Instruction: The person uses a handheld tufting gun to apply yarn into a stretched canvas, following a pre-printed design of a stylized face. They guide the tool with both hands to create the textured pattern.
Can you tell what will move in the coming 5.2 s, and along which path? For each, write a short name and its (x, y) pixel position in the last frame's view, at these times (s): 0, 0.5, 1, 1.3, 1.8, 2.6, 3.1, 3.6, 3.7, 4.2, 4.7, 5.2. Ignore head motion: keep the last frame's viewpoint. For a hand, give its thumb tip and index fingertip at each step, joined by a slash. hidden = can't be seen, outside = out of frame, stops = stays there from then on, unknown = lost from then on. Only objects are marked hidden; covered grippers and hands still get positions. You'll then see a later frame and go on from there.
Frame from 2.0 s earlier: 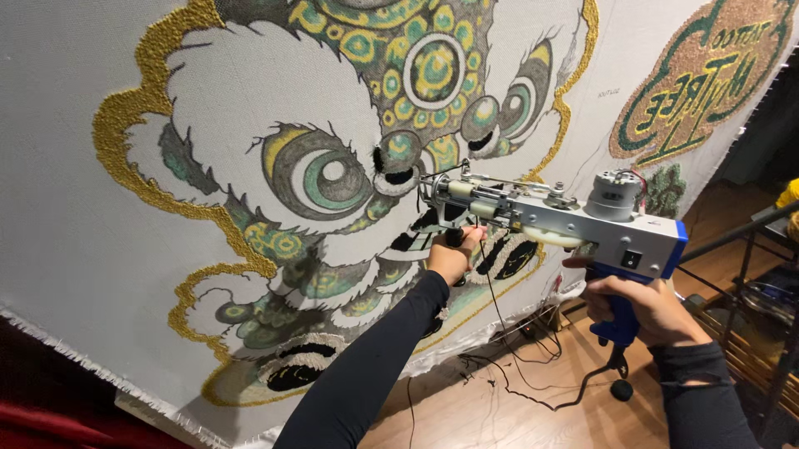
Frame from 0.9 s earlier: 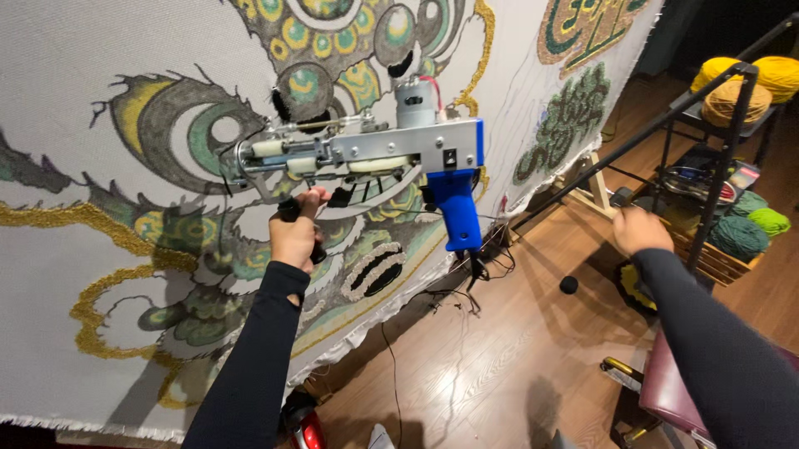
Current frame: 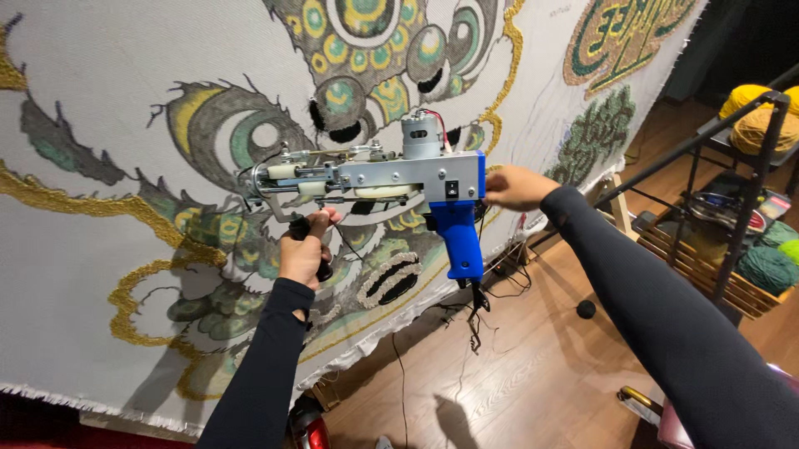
silver and blue tufting gun: (390, 177) (438, 170) (459, 177) (466, 177) (473, 177) (470, 174) (463, 173) (460, 174) (461, 174) (459, 174) (459, 174) (440, 164)
black yarn strand: (352, 248) (369, 259) (398, 267) (400, 272) (398, 273) (403, 255) (402, 255) (396, 256) (395, 256) (395, 255) (394, 255) (389, 247)
left hand: (323, 213)/(331, 214) (361, 205)/(369, 208) (386, 224)/(383, 234) (391, 223)/(392, 229) (395, 224)/(396, 229) (379, 206)/(361, 209) (364, 207)/(350, 208) (364, 207)/(350, 208) (364, 207)/(348, 207) (362, 206)/(349, 206) (361, 204)/(349, 204) (347, 193)/(330, 191)
right hand: (485, 197)/(480, 191) (486, 189)/(462, 207) (499, 199)/(488, 219) (508, 203)/(493, 222) (514, 203)/(495, 221) (502, 208)/(497, 224) (489, 210)/(481, 219) (486, 210)/(482, 220) (485, 210)/(484, 221) (484, 210)/(483, 219) (482, 210)/(481, 220) (456, 203)/(461, 209)

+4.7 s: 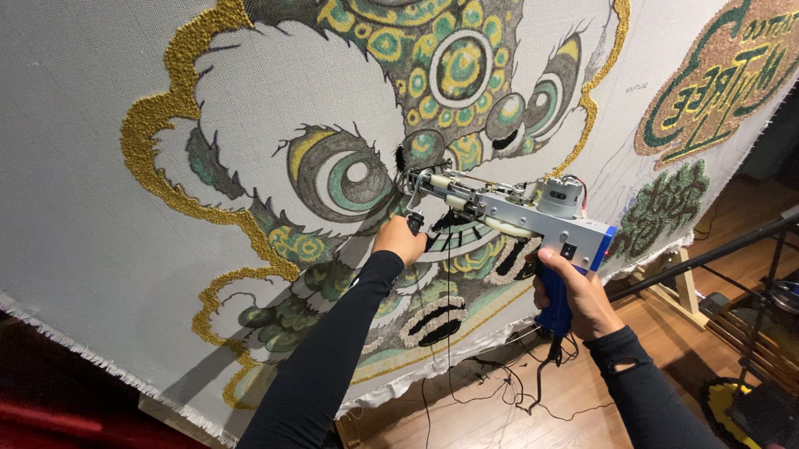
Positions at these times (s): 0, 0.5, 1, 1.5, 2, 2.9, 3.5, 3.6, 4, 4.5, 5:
silver and blue tufting gun: (521, 220) (504, 208) (481, 210) (479, 206) (480, 201) (483, 191) (483, 181) (482, 181) (484, 179) (485, 179) (492, 181)
black yarn strand: (448, 287) (445, 278) (434, 270) (437, 267) (447, 263) (450, 267) (443, 265) (434, 202) (445, 235) (428, 226) (463, 255)
left hand: (421, 235)/(409, 233) (409, 223)/(393, 219) (381, 203)/(366, 196) (377, 198)/(362, 194) (378, 193)/(364, 188) (373, 182)/(362, 178) (374, 177)/(359, 172) (373, 177)/(359, 171) (373, 176)/(360, 171) (375, 180)/(362, 175) (386, 192)/(371, 184)
right hand: (544, 255)/(540, 265) (521, 246)/(523, 252) (490, 256)/(489, 251) (486, 252)/(487, 260) (486, 246)/(485, 251) (488, 234)/(486, 243) (491, 228)/(487, 237) (491, 227)/(486, 236) (492, 228)/(490, 235) (494, 229)/(487, 236) (504, 232)/(490, 232)

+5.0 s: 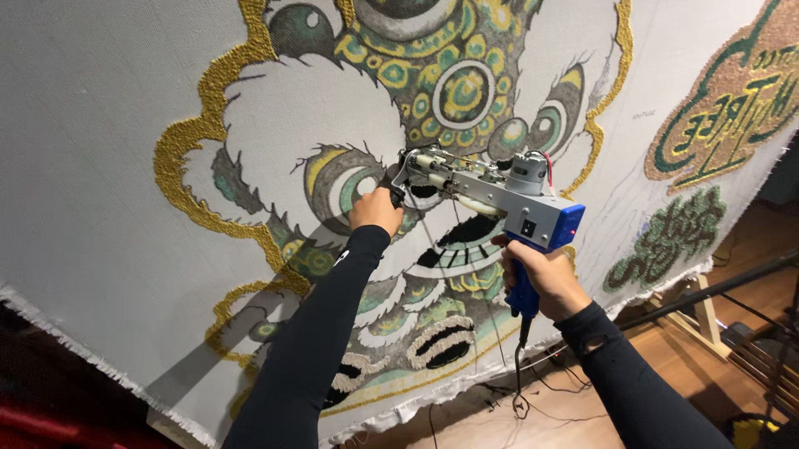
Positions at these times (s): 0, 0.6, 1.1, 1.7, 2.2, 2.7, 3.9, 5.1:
silver and blue tufting gun: (499, 200) (543, 228) (580, 243) (594, 266) (595, 257) (617, 272) (597, 286) (577, 275)
black yarn strand: (472, 268) (483, 309) (519, 315) (533, 318) (516, 310) (525, 321) (508, 338) (498, 326)
left hand: (401, 209)/(387, 202) (432, 231)/(417, 229) (457, 241)/(440, 236) (475, 261)/(459, 256) (498, 255)/(481, 246) (520, 277)/(523, 278) (510, 303)/(508, 305) (489, 273)/(469, 270)
right hand: (510, 245)/(497, 245) (559, 285)/(540, 278) (598, 304)/(574, 293) (616, 322)/(597, 316) (624, 324)/(589, 303) (649, 336)/(618, 323) (632, 344)/(594, 329) (617, 329)/(611, 330)

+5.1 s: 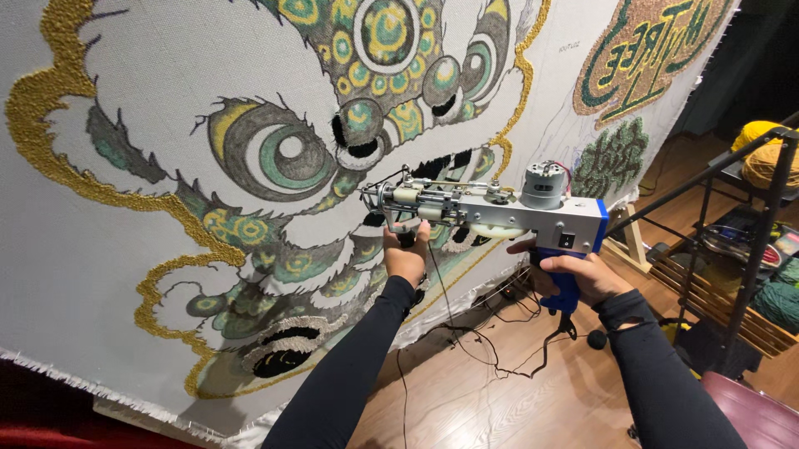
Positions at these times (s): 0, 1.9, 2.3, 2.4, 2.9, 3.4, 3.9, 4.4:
silver and blue tufting gun: (509, 216) (429, 194) (412, 198) (411, 200) (449, 196) (456, 211) (458, 216) (471, 210)
black yarn strand: (439, 277) (384, 236) (381, 256) (380, 258) (409, 258) (396, 276) (414, 269) (422, 271)
left hand: (426, 225)/(407, 225) (368, 216)/(378, 222) (350, 223)/(360, 230) (348, 223)/(357, 229) (376, 218)/(385, 225) (381, 231)/(389, 234) (384, 234)/(373, 247) (368, 223)/(352, 221)

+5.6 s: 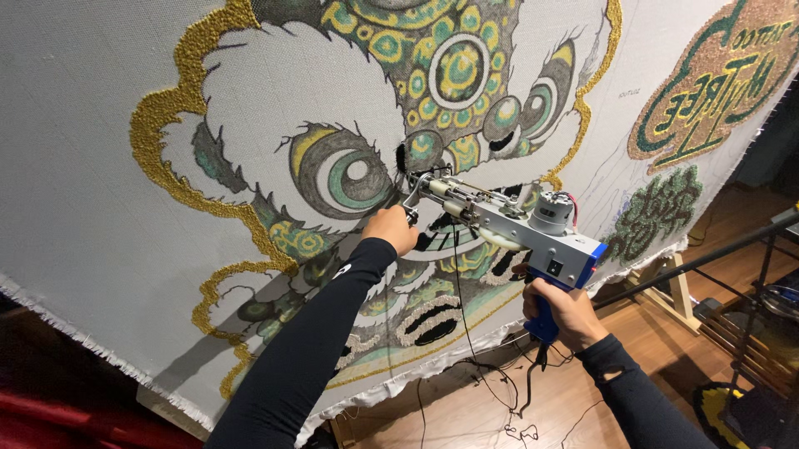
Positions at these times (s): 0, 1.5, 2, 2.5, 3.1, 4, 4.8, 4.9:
silver and blue tufting gun: (518, 233) (476, 214) (472, 210) (474, 208) (474, 201) (478, 187) stops
black yarn strand: (459, 293) (447, 271) (444, 266) (449, 269) (442, 265) (451, 262) (460, 283) (433, 206)
left hand: (411, 231)/(399, 227) (379, 203)/(363, 197) (377, 197)/(360, 192) (375, 194)/(359, 187) (374, 186)/(358, 179) (372, 174)/(358, 166) stops
right hand: (531, 281)/(529, 288) (484, 262)/(483, 261) (477, 259)/(479, 261) (477, 254)/(477, 261) (477, 247)/(474, 253) (480, 232)/(480, 240) stops

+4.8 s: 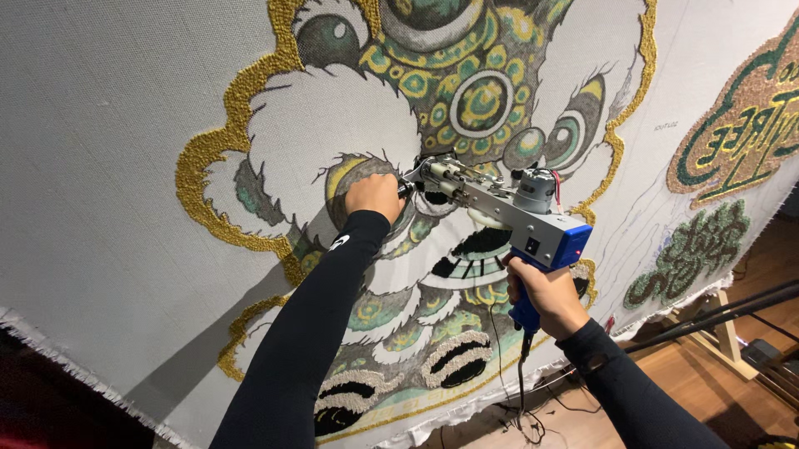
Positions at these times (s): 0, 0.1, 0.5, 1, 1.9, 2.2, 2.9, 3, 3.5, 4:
silver and blue tufting gun: (507, 215) (507, 215) (511, 216) (517, 218) (598, 242) (643, 250) (593, 260) (590, 258) (625, 268) (671, 264)
black yarn strand: (489, 314) (462, 237) (484, 298) (454, 248) (512, 305) (535, 315) (504, 327) (514, 325) (546, 324) (587, 322)
left hand: (402, 200)/(388, 195) (403, 200)/(388, 194) (405, 201)/(390, 197) (410, 210)/(393, 203) (512, 243)/(515, 242) (534, 253)/(533, 252) (504, 265)/(509, 267) (503, 263)/(509, 267) (532, 271)/(524, 253) (383, 221)/(426, 189)
right hand: (513, 263)/(511, 269) (514, 263)/(512, 270) (517, 261)/(509, 263) (523, 265)/(510, 265) (629, 313)/(602, 303) (672, 326)/(626, 301) (636, 310)/(608, 312) (636, 302)/(607, 310) (685, 305)/(652, 321) (725, 304)/(686, 314)

